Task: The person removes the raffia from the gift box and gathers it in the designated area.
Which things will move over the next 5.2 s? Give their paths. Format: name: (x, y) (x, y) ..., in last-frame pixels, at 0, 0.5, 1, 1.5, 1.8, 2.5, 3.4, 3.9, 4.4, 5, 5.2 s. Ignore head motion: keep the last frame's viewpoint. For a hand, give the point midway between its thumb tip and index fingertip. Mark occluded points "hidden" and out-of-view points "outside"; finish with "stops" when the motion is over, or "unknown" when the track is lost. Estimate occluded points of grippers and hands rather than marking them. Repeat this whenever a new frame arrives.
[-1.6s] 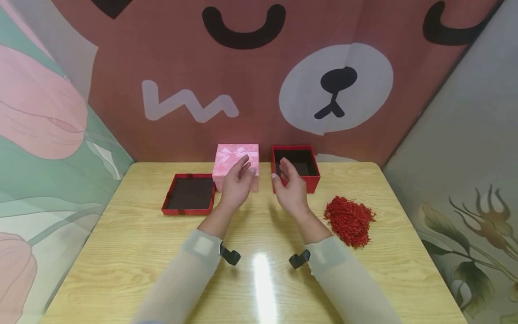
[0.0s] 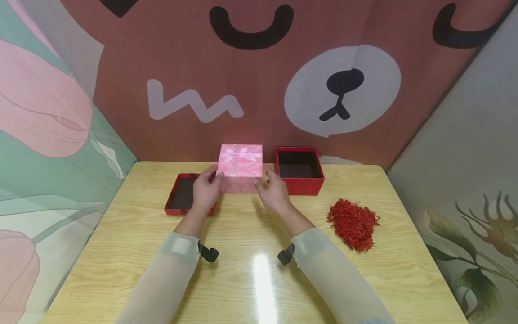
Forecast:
pink gift box lid with bow: (240, 161) (241, 163) (244, 166) (245, 172) (247, 176) (249, 186) (254, 202) (257, 203) (260, 202) (261, 198) (261, 194)
pink gift box base: (240, 185) (241, 187) (244, 190) (245, 196) (247, 202) (249, 214) (254, 231) (257, 234) (260, 229) stops
left hand: (222, 169) (223, 170) (225, 175) (227, 182) (228, 188) (230, 200) (232, 216) (236, 221) (239, 219) (239, 213) (238, 210)
right hand: (261, 172) (261, 173) (265, 177) (268, 183) (270, 188) (274, 201) (280, 219) (283, 222) (287, 220) (290, 216) (290, 212)

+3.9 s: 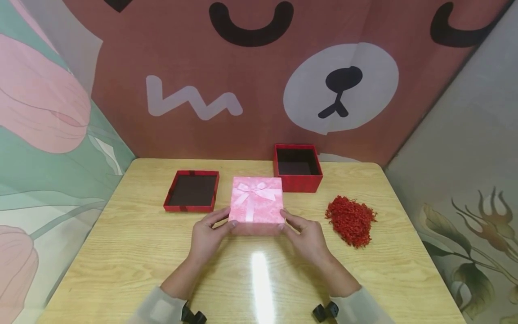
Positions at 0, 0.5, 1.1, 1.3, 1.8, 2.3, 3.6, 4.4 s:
pink gift box lid with bow: (257, 200) (259, 199) (260, 194) (260, 191) (258, 187) (255, 183) (238, 197) (213, 209)
pink gift box base: (257, 229) (269, 206) stops
left hand: (235, 217) (239, 216) (238, 210) (238, 207) (233, 203) (226, 197) (206, 199) (182, 211)
right hand: (282, 218) (286, 217) (288, 213) (289, 209) (288, 206) (287, 203) (270, 205) (243, 227)

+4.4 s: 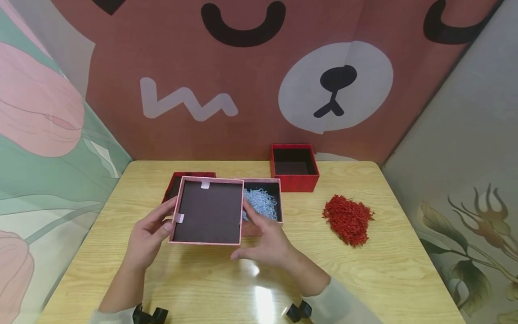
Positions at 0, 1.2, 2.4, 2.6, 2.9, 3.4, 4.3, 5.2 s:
pink gift box lid with bow: (208, 211) (183, 233) (175, 243) stops
left hand: (177, 213) (154, 246) (150, 255) (150, 255) (152, 255) (152, 256) (164, 240) (206, 217)
right hand: (239, 228) (211, 243) (202, 251) unknown

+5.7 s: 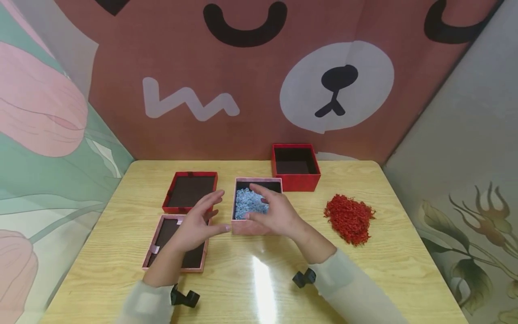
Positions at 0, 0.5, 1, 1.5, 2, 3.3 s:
left hand: (230, 209) (241, 204) stops
right hand: (248, 201) (249, 199) (247, 202) (243, 203) (241, 206) (257, 190)

